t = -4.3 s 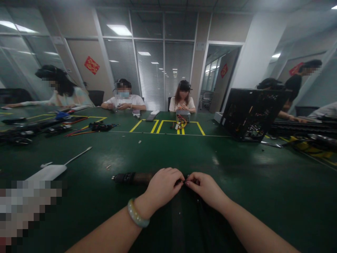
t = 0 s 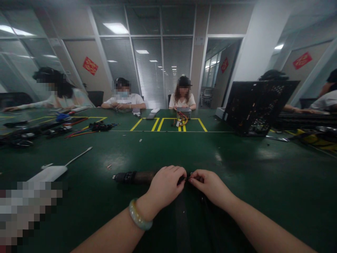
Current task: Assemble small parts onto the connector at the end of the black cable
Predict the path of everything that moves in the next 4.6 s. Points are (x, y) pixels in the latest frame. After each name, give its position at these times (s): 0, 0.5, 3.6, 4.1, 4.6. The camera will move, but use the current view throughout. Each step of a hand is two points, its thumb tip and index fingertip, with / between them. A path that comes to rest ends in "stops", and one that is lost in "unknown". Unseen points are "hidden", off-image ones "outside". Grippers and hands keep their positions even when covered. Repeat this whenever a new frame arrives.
black cable with long dark cylindrical connector: (148, 178) (148, 178) hidden (156, 179) (146, 184)
left hand: (183, 181)/(185, 179) (184, 181)/(183, 178) (190, 188)/(195, 173) (195, 186)/(197, 173) (186, 175)/(181, 180)

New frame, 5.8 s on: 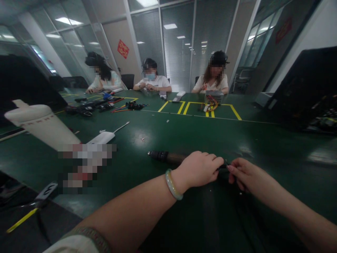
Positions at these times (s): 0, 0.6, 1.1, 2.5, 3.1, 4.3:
right hand: (227, 168)/(229, 174) (226, 176)/(230, 179) (226, 170)/(226, 174) (225, 173)/(224, 177) stops

